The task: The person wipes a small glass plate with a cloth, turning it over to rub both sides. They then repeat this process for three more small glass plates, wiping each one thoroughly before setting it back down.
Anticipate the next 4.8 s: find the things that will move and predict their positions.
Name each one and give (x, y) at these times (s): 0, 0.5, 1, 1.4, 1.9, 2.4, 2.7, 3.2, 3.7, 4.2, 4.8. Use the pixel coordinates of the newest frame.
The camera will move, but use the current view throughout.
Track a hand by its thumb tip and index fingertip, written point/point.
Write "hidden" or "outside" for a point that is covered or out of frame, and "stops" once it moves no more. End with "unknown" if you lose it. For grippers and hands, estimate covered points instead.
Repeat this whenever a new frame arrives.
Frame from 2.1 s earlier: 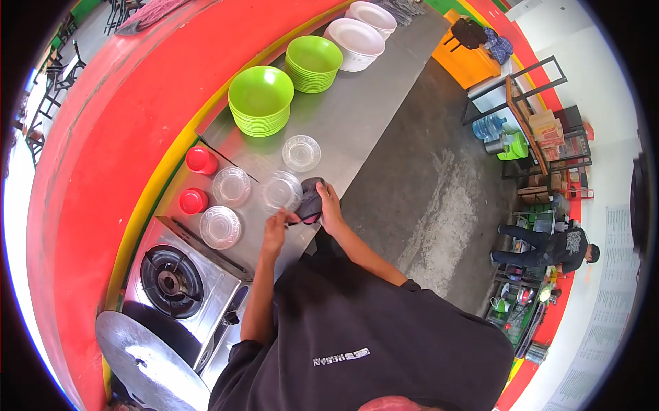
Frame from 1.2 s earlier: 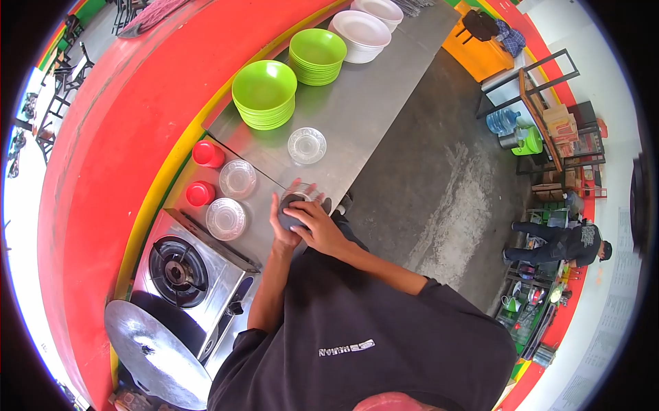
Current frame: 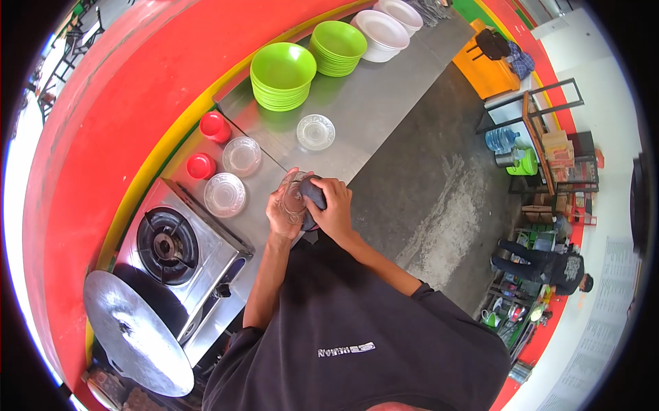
dark gray cloth: (312, 194) (324, 204) (349, 179) (330, 182) (329, 180) (333, 186) (318, 203) (301, 201) (291, 172) (318, 185) (357, 179)
small clear glass plate: (295, 196) (303, 193) (330, 186) (321, 194) (322, 192) (327, 195) (309, 219) (298, 221) (295, 212) (304, 196) (326, 158)
left hand: (278, 187)/(298, 169) (279, 179)/(300, 162) (303, 180)/(315, 193) (317, 172)/(304, 191) (313, 176)/(310, 194) (322, 181)/(315, 195) (315, 190)/(307, 194) (298, 202)/(286, 201) (274, 192)/(292, 187) (277, 186)/(299, 188) (324, 153)/(327, 156)
right hand: (309, 198)/(316, 181) (325, 215)/(334, 196) (372, 169)/(354, 174) (347, 162)/(334, 175) (345, 161)/(336, 175) (348, 167)/(335, 175) (332, 178)/(321, 185) (309, 179)/(303, 181) (296, 184)/(296, 167) (321, 203)/(324, 187) (354, 145)/(342, 166)

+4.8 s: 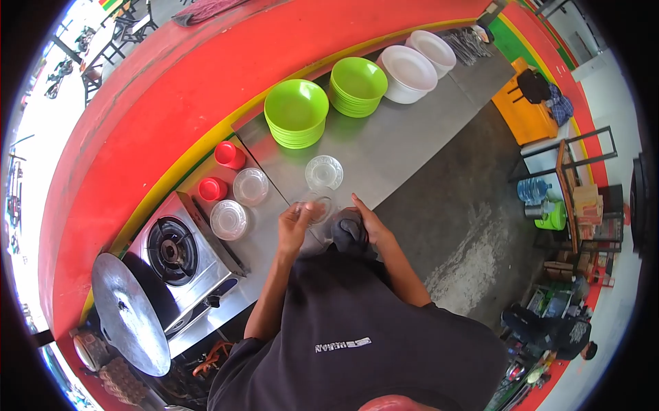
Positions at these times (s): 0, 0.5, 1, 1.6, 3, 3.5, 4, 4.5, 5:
dark gray cloth: (350, 230) (355, 196) (351, 188) (351, 186) (324, 207) (319, 225) (308, 216) (297, 231) (275, 218)
small clear glass plate: (316, 209) (336, 179) (325, 175) (322, 172) (343, 152) stops
small clear glass plate: (251, 186) (251, 186) (251, 186) (251, 186) (251, 186) (251, 187) (290, 213) (266, 220) (275, 220)
left hand: (311, 205)/(318, 206) (339, 190)/(324, 174) (319, 183)/(310, 180) (317, 177)/(304, 174) (249, 193)/(268, 200) (258, 194)/(271, 197) (283, 227)/(287, 239) (234, 215)/(263, 196) (257, 217)/(277, 200)
right hand: (353, 196)/(338, 214) (350, 178)/(349, 185) (341, 171)/(345, 177) (337, 169)/(344, 175) (323, 188)/(323, 197) (324, 202)/(317, 209) (305, 205)/(310, 199) (297, 228)/(305, 213) (273, 229)/(267, 212)

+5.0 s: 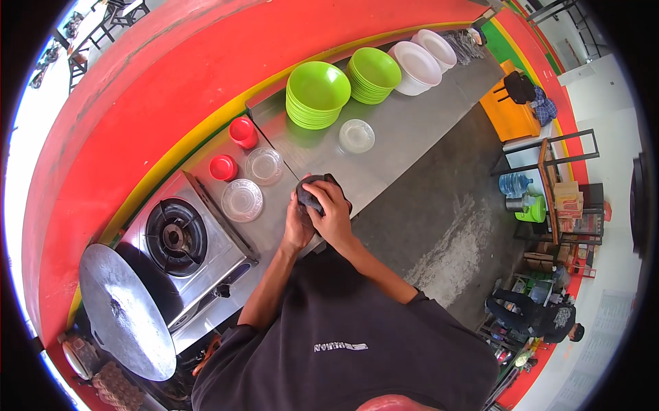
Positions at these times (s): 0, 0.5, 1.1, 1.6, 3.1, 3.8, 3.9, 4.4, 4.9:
dark gray cloth: (314, 192) (314, 197) (322, 199) (322, 204) (366, 193) (357, 183) (351, 189) (339, 199) (339, 196)
small clear glass plate: (310, 195) (318, 187) (321, 185) (316, 188) (348, 205) (349, 214) (347, 218) (333, 196) (330, 194)
left hand: (291, 192)/(310, 175) (287, 184)/(312, 170) (294, 180)/(318, 169) (288, 184)/(308, 169) (331, 196)/(338, 204) (344, 196)/(342, 214) (345, 195)/(342, 213) (326, 189)/(327, 193) (310, 179)/(318, 188)
right hand: (309, 204)/(307, 185) (312, 211)/(308, 192) (320, 217)/(314, 198) (322, 218)/(321, 199) (388, 187)/(375, 184) (372, 174)/(360, 177) (364, 178)/(353, 185) (360, 183)/(345, 179) (361, 181)/(348, 180)

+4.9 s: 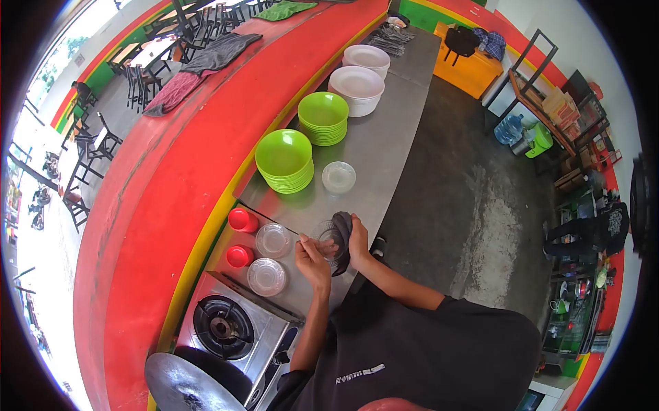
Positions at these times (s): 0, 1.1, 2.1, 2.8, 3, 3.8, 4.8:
dark gray cloth: (341, 238) (339, 225) (350, 201) (381, 195) (374, 179) (364, 171) (370, 188)
small clear glass plate: (328, 241) (338, 253) (343, 231) (358, 187) (345, 186) (339, 177) (339, 176)
left hand: (303, 237)/(316, 241) (320, 233)/(334, 241) (324, 218)/(336, 228) (363, 179)/(363, 171) (333, 181)/(329, 182) (326, 175)/(322, 175) (334, 174)/(324, 173)
right hand: (353, 216)/(342, 221) (341, 225)/(343, 216) (352, 191)/(353, 196) (368, 181)/(364, 189) (361, 173)/(360, 176) (352, 164)/(360, 169) (362, 176)/(365, 187)

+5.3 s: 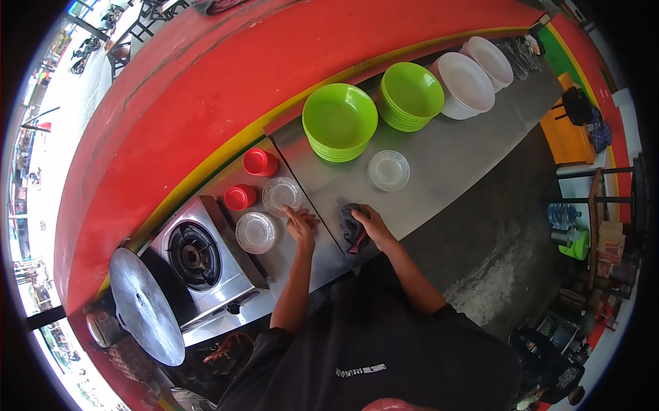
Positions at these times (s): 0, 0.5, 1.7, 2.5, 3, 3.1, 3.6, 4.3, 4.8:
dark gray cloth: (353, 227) (339, 237) (343, 247) (344, 263) (347, 256) (345, 262) (331, 270) (341, 295) (340, 302)
small clear glass plate: (282, 195) (283, 196) (328, 259) (329, 266) (330, 268) (326, 273) (325, 265) (324, 287) (321, 303)
left hand: (286, 205)/(306, 211) (292, 204)/(305, 205) (307, 241)/(342, 234) (309, 246)/(345, 238) (313, 249)/(350, 245) (308, 253)/(345, 242) (303, 253)/(337, 237) (311, 252)/(319, 275) (340, 272)/(333, 273)
right hand: (353, 211)/(351, 209) (345, 220)/(344, 217) (349, 265)/(344, 242) (342, 285)/(341, 263) (344, 277)/(344, 256) (343, 283)/(342, 264) (321, 290)/(324, 277) (343, 297)/(351, 270) (340, 267)/(336, 265)

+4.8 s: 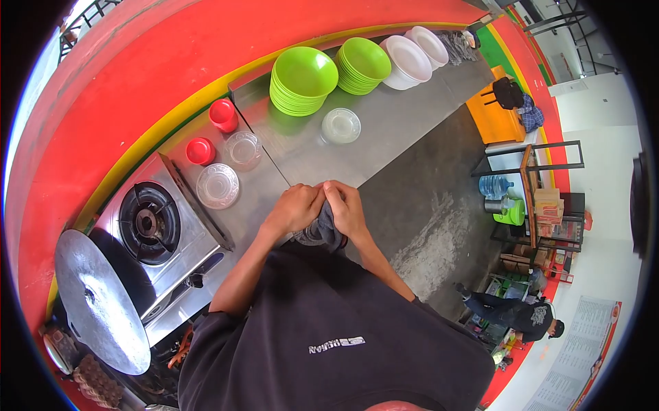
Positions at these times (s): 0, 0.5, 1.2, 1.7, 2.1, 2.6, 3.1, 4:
dark gray cloth: (328, 224) (330, 223) (326, 209) (325, 221) (319, 222) (321, 226) (342, 231) (375, 155)
small clear glass plate: (312, 224) (311, 223) (309, 205) (308, 225) (300, 216) (300, 227) (320, 194) (354, 134)
left hand: (328, 187)/(315, 200) (318, 187)/(304, 214) (284, 186)/(299, 213) (293, 195)/(302, 214) (287, 202)/(297, 214) (284, 203)/(295, 215) (296, 188)/(301, 192) (341, 129)/(336, 128)
right hand: (327, 183)/(318, 189) (325, 184)/(315, 193) (325, 175)/(312, 182) (312, 187)/(301, 192) (316, 189)/(305, 195) (316, 195)/(304, 199) (334, 194)/(323, 210) (370, 130)/(369, 137)

